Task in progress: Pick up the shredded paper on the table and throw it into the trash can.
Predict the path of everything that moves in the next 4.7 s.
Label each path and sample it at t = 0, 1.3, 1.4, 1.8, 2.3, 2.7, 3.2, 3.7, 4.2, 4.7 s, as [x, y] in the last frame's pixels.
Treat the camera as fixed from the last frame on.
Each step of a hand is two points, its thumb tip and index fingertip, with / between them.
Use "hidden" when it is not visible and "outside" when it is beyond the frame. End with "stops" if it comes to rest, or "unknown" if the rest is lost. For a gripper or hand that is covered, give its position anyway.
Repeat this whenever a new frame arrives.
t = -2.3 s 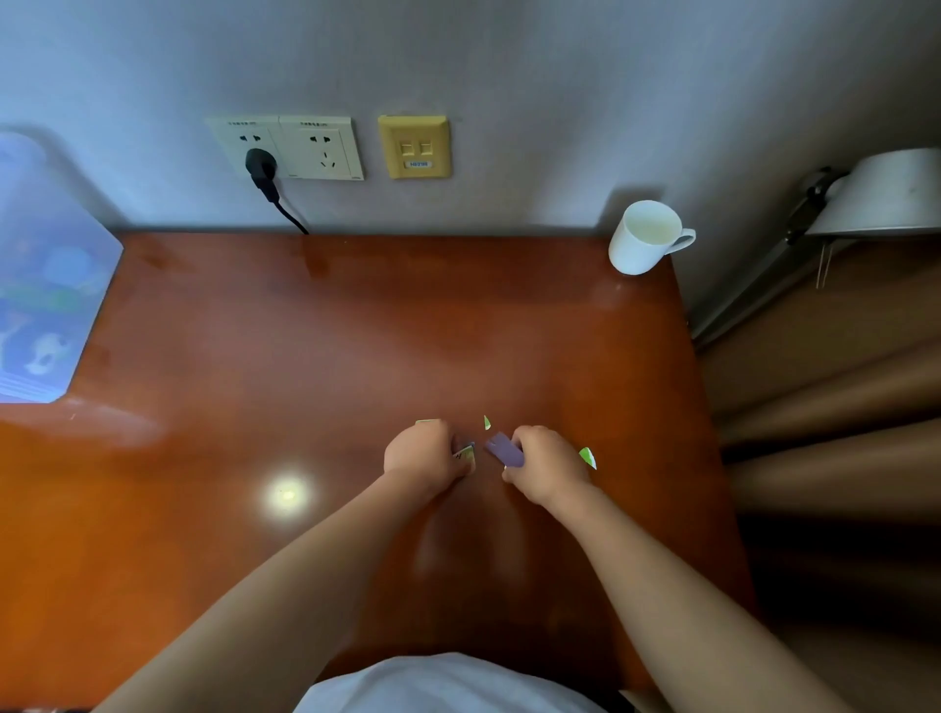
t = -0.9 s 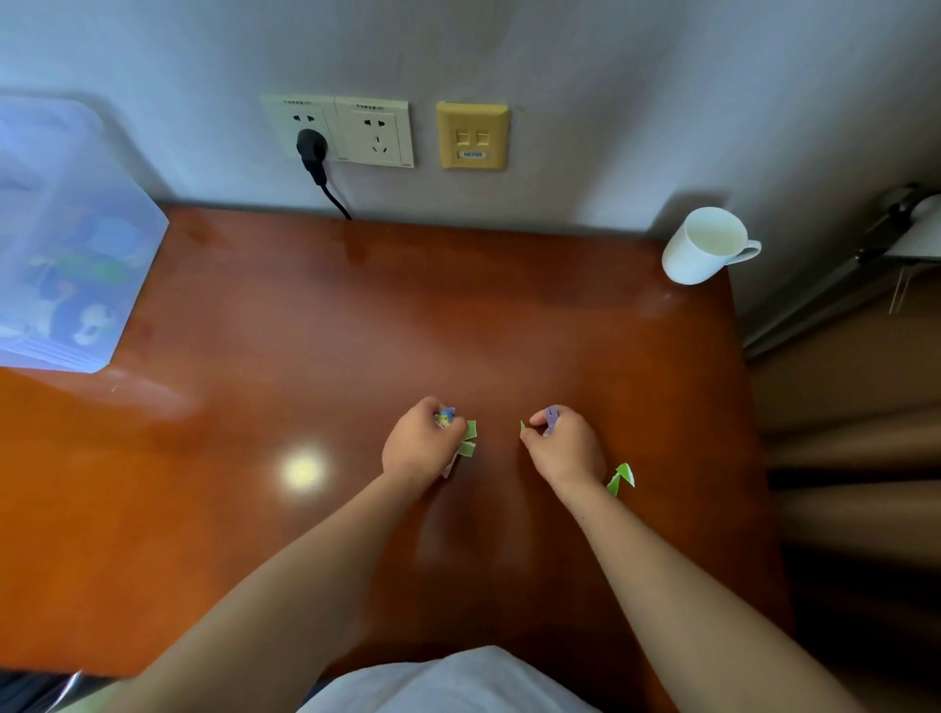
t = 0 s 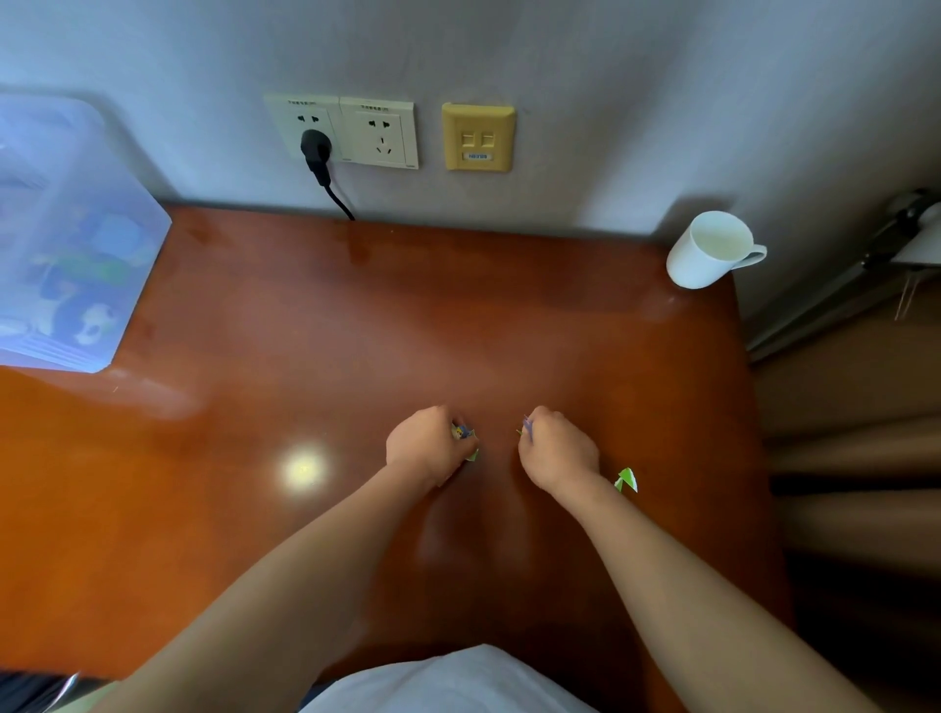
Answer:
bunch of paper scraps with purple card: [528, 428] [559, 445] [553, 448] [534, 458] [535, 458] [593, 471] [663, 480] [648, 478] [648, 482] [639, 472]
bunch of printed paper scraps: [460, 432] [443, 458] [439, 467] [451, 453] [457, 450] [510, 471] [567, 461] [557, 471] [546, 481] [564, 468]
rectangular green paper scrap: [472, 456] [472, 456] [472, 456] [472, 456] [472, 452] [526, 457] hidden hidden hidden hidden
left hand: [469, 438]/[461, 440] [467, 409]/[451, 426] [466, 417]/[442, 434] [465, 450]/[460, 428] [471, 445]/[458, 454] [529, 436]/[530, 458] [580, 466]/[580, 445] [581, 477]/[570, 454] [593, 454]/[584, 461] [594, 429]/[589, 447]
right hand: [528, 424]/[532, 425] [525, 441]/[533, 438] [527, 447]/[519, 438] [509, 449]/[501, 447] [507, 452]/[500, 446] [566, 455]/[562, 448] [630, 478]/[640, 469] [620, 478]/[624, 478] [622, 483]/[625, 482] [625, 481]/[627, 485]

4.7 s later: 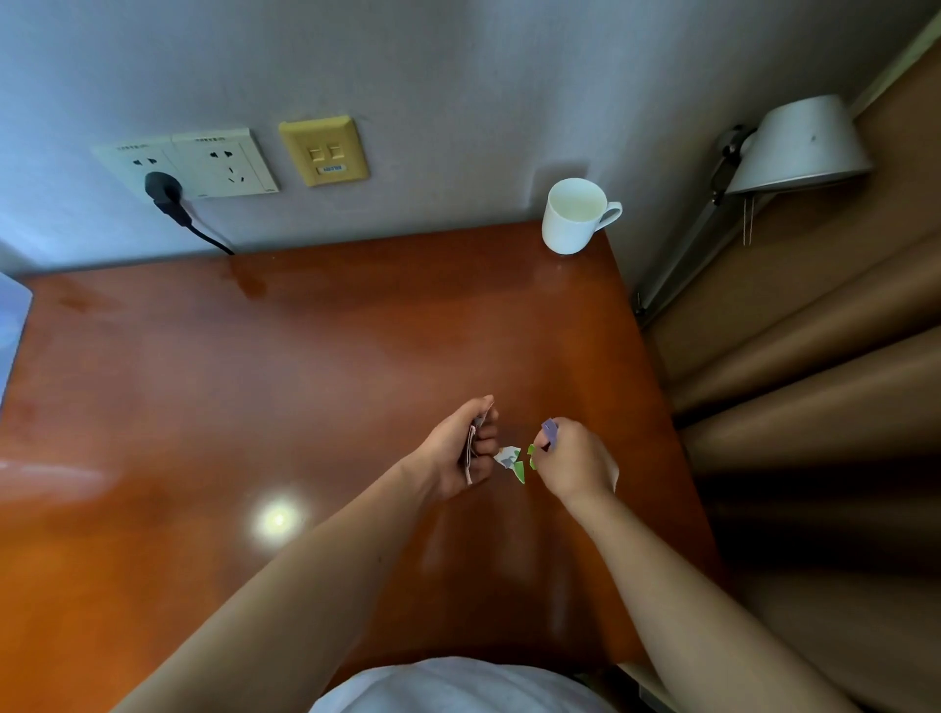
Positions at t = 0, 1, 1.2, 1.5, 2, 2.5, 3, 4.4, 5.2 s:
bunch of paper scraps with purple card: [550, 434] [564, 442] [567, 443] [558, 459] [542, 454] [533, 448] [554, 453] [532, 408] [469, 398]
bunch of printed paper scraps: [472, 447] [461, 462] [468, 475] [467, 487] [469, 486] [471, 485] [474, 484] [456, 442] [398, 406]
crumpled white paper scrap: [506, 457] [506, 457] [506, 457] [508, 455] [505, 455] [508, 459] [510, 439] [510, 426] hidden
left hand: [494, 403]/[490, 421] [491, 418]/[475, 430] [501, 440]/[479, 441] [499, 463]/[500, 440] [500, 461]/[506, 443] [495, 459]/[502, 456] [510, 450]/[509, 452] [467, 400]/[458, 423] [389, 354]/[383, 387]
right hand: [541, 445]/[541, 448] [548, 435]/[542, 434] [525, 425]/[540, 432] [530, 453]/[528, 448] [516, 475]/[524, 465] [516, 468]/[527, 472] [519, 449]/[526, 451] [513, 420]/[518, 424] [443, 380]/[428, 373]

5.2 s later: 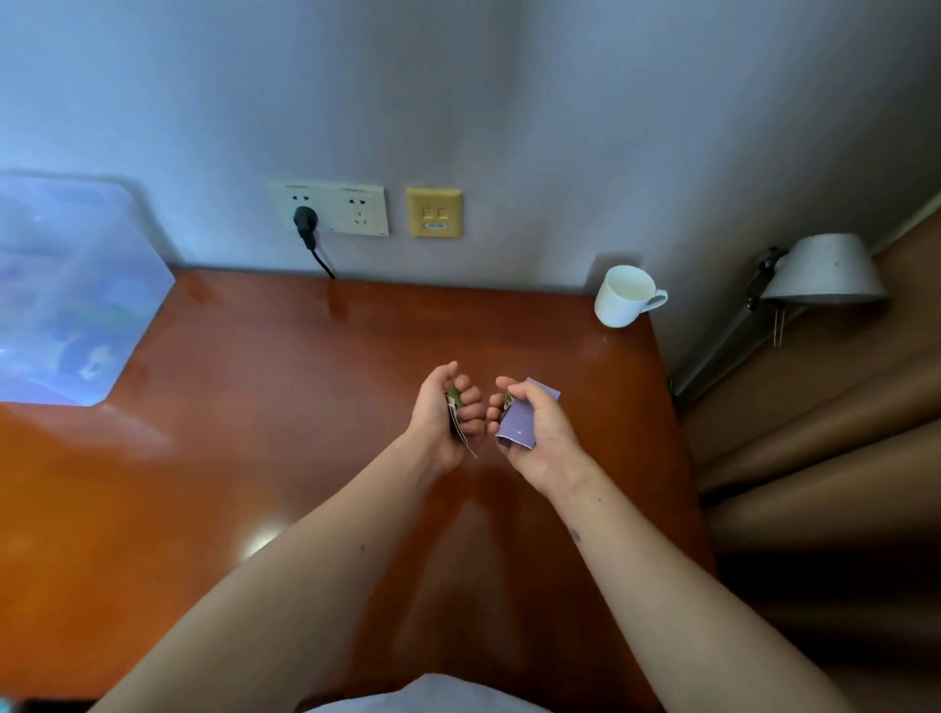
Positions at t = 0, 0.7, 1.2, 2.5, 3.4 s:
bunch of paper scraps with purple card: [523, 415] [217, 406] outside outside hidden
bunch of printed paper scraps: [457, 416] [156, 437] outside outside outside
left hand: [461, 369]/[456, 391] [148, 379]/[111, 407] outside outside outside
right hand: [504, 396]/[494, 387] [183, 375]/[165, 392] outside outside outside

